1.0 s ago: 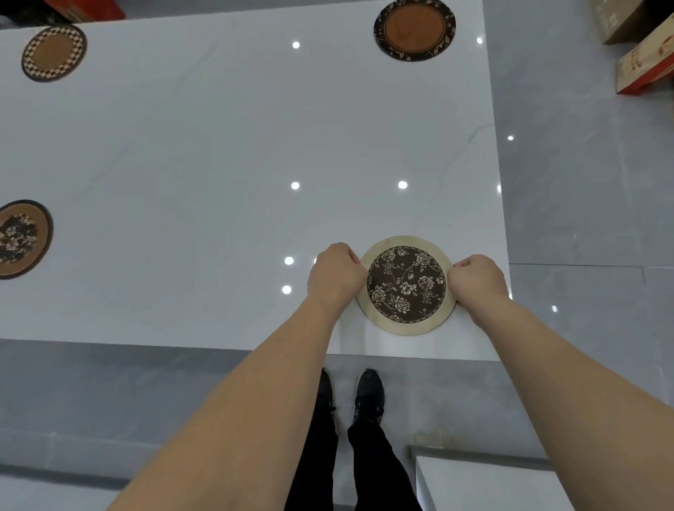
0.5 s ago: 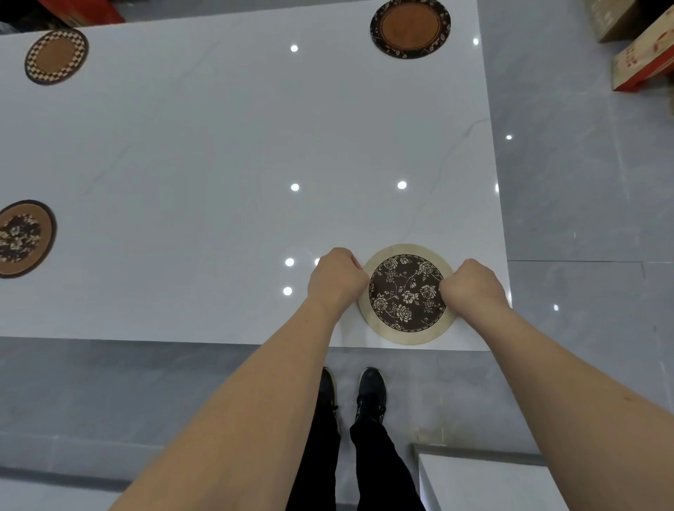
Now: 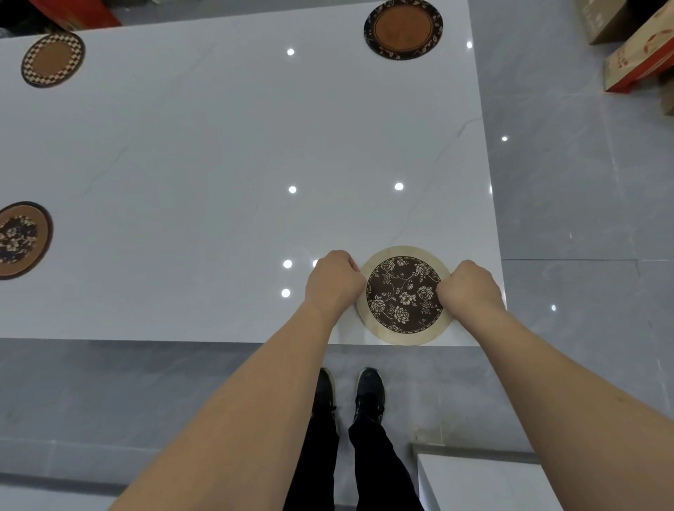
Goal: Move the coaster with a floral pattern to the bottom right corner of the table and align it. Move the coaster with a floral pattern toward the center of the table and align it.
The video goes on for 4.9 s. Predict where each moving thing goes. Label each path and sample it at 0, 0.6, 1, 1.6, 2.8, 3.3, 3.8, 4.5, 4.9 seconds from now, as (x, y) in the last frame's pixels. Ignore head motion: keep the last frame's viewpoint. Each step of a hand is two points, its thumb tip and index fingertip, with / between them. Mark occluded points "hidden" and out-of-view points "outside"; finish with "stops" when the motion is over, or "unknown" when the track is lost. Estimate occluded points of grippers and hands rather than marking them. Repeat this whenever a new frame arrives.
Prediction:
beige-rimmed dark floral coaster: (404, 295) (431, 285) (431, 285) hidden hidden hidden hidden hidden hidden
brown coaster with black floral center and black rim: (17, 240) (17, 240) (17, 240) (17, 240) (8, 241) (1, 255) outside outside outside
left hand: (351, 278)/(357, 277) (266, 275)/(260, 241) (103, 309)/(84, 277) outside outside outside outside outside outside
right hand: (452, 290)/(454, 284) (337, 275)/(343, 232) (177, 296)/(179, 252) (38, 308)/(38, 268) (30, 230)/(49, 225) (28, 238)/(35, 236) (19, 260)/(27, 259) (9, 271)/(3, 279) (10, 272)/(4, 280)

